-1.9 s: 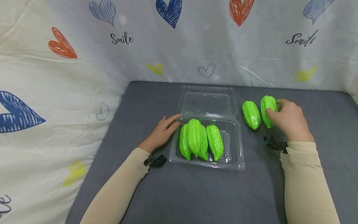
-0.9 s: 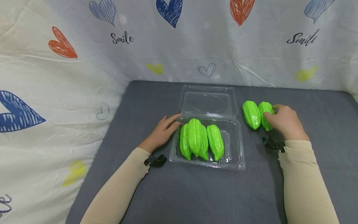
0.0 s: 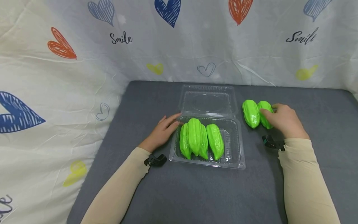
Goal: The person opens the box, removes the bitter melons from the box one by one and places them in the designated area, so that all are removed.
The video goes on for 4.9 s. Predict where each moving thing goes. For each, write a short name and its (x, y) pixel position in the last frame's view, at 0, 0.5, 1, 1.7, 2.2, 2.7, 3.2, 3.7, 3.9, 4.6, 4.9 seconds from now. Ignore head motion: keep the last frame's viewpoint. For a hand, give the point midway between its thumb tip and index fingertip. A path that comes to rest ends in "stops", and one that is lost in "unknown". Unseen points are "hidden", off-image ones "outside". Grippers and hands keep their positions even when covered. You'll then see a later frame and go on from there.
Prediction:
right hand: (268, 107) (269, 106) (271, 106) (272, 105) (270, 103) (262, 104) (251, 107) (242, 110) (237, 112) (227, 119) (224, 121)

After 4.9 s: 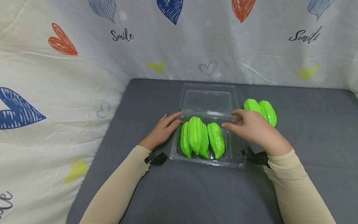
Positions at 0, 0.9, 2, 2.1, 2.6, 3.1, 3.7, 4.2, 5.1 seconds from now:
green bitter melon: (216, 140) (216, 140) (216, 139) (216, 139) (216, 140) (217, 139) (219, 137) (219, 135) (226, 124)
right hand: (225, 120) (216, 124) (211, 132) (211, 132) (212, 131) (212, 131) (215, 128) (215, 127) (223, 116)

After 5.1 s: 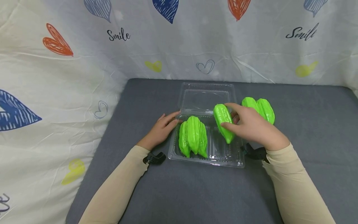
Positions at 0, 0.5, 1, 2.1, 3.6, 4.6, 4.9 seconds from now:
green bitter melon: (224, 123) (231, 117) (249, 108) (272, 102) (284, 108) (280, 112) (280, 112)
right hand: (221, 115) (229, 109) (247, 100) (275, 91) (290, 98) (284, 103) (284, 103)

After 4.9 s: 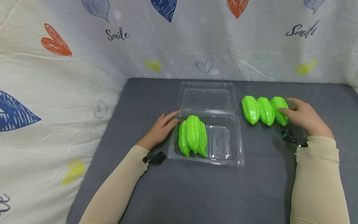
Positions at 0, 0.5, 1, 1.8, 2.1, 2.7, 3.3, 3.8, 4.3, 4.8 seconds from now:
right hand: (284, 101) (284, 100) (283, 100) (285, 100) (285, 100) (286, 98) (284, 96) (280, 94) (271, 95) (263, 95)

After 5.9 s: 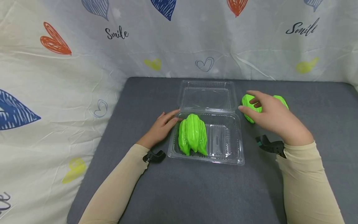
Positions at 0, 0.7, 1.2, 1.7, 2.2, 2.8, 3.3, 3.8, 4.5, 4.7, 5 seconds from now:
green bitter melon: (193, 131) (193, 131) (193, 131) (193, 131) (193, 131) (193, 131) (193, 130) (193, 129) (195, 125) (199, 122) (205, 123)
right hand: (241, 99) (228, 105) (213, 109) (203, 118) (193, 127) (187, 133) (190, 131) (193, 129) (196, 125) (199, 123) (205, 124)

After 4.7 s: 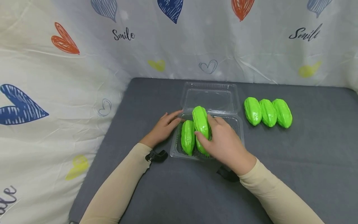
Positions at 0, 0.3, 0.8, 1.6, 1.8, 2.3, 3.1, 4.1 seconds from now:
green bitter melon: (201, 123) (208, 124) (225, 127) (244, 132) (250, 133) (259, 141) stops
right hand: (202, 124) (208, 125) (226, 129) (244, 133) (251, 135) (260, 141) (259, 143) (257, 151)

